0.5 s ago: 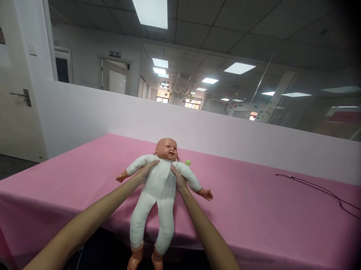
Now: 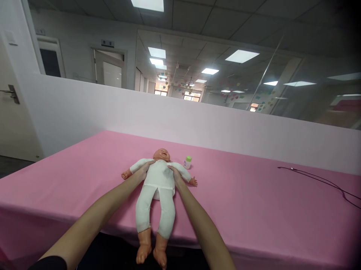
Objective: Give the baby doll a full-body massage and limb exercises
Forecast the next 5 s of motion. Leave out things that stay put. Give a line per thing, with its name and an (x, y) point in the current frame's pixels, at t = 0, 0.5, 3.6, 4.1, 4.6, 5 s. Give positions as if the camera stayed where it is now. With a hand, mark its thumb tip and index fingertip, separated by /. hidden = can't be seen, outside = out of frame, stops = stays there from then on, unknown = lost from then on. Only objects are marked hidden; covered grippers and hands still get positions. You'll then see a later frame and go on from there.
baby doll in white outfit: hidden (158, 184) (161, 176) (161, 176) (160, 182) (160, 183)

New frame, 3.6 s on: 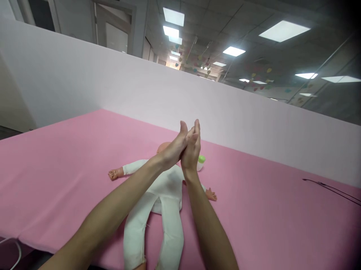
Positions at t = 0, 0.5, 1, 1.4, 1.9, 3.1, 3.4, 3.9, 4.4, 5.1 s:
left hand: (181, 120)/(202, 124) (184, 130)/(185, 137) (170, 144)/(166, 151) (169, 145)/(162, 151) (171, 147)/(163, 152) (170, 158)/(170, 144) (164, 160)/(169, 143) (167, 160)/(169, 144) (167, 159)/(169, 144) unknown
right hand: (193, 134)/(196, 118) (184, 133)/(183, 129) (173, 146)/(170, 147) (175, 146)/(171, 149) (173, 146)/(170, 148) (169, 161)/(170, 146) (172, 160)/(171, 145) (170, 160)/(171, 145) (169, 159)/(171, 144) (193, 173)/(194, 171)

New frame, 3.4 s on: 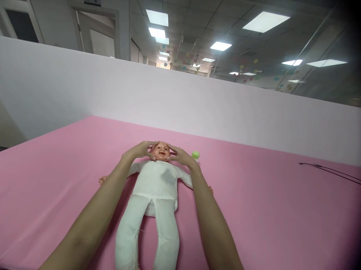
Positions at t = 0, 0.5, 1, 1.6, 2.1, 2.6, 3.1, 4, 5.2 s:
right hand: (165, 159)/(164, 144) (163, 159)/(163, 143) (162, 158)/(163, 143) (189, 170)/(190, 168) (206, 169)/(208, 187) (198, 167)/(196, 168) (177, 180)/(173, 173) (182, 178)/(181, 170) (178, 183)/(171, 176)

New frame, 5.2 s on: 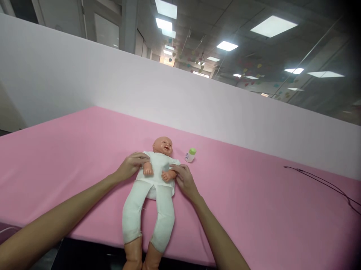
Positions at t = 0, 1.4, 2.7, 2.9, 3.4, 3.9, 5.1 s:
left hand: (145, 162)/(150, 162) (139, 152)/(139, 149) (143, 160)/(149, 158) (139, 151)/(137, 149) (144, 159)/(148, 157) (136, 150)/(127, 136) (183, 138)/(191, 148)
right hand: (176, 174)/(171, 167) (186, 164)/(189, 160) (174, 174)/(171, 167) (184, 165)/(186, 161) (175, 172)/(175, 167) (187, 164)/(193, 157) (192, 159)/(191, 148)

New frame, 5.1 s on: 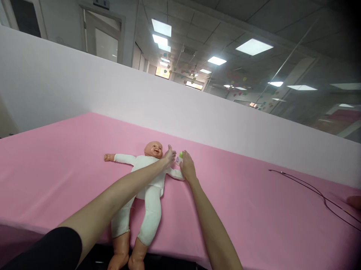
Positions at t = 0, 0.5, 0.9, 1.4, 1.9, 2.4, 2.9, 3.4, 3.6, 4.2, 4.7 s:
left hand: (172, 143)/(181, 152) (168, 147)/(180, 155) (125, 158)/(149, 142) (152, 149)/(164, 146) (144, 157)/(145, 154) (145, 160)/(145, 157) (138, 158)/(137, 161) (133, 156)/(131, 153) (140, 157)/(142, 150) (137, 161)/(137, 155) (127, 165)/(123, 161)
right hand: (182, 162)/(181, 152) (160, 158)/(165, 145) (135, 164)/(147, 143) (147, 160)/(152, 146) (163, 163)/(162, 161) (163, 164)/(166, 160) (166, 165)/(165, 164) (170, 166)/(174, 166) (167, 163)/(170, 158) (168, 167)/(169, 171) (187, 170)/(192, 177)

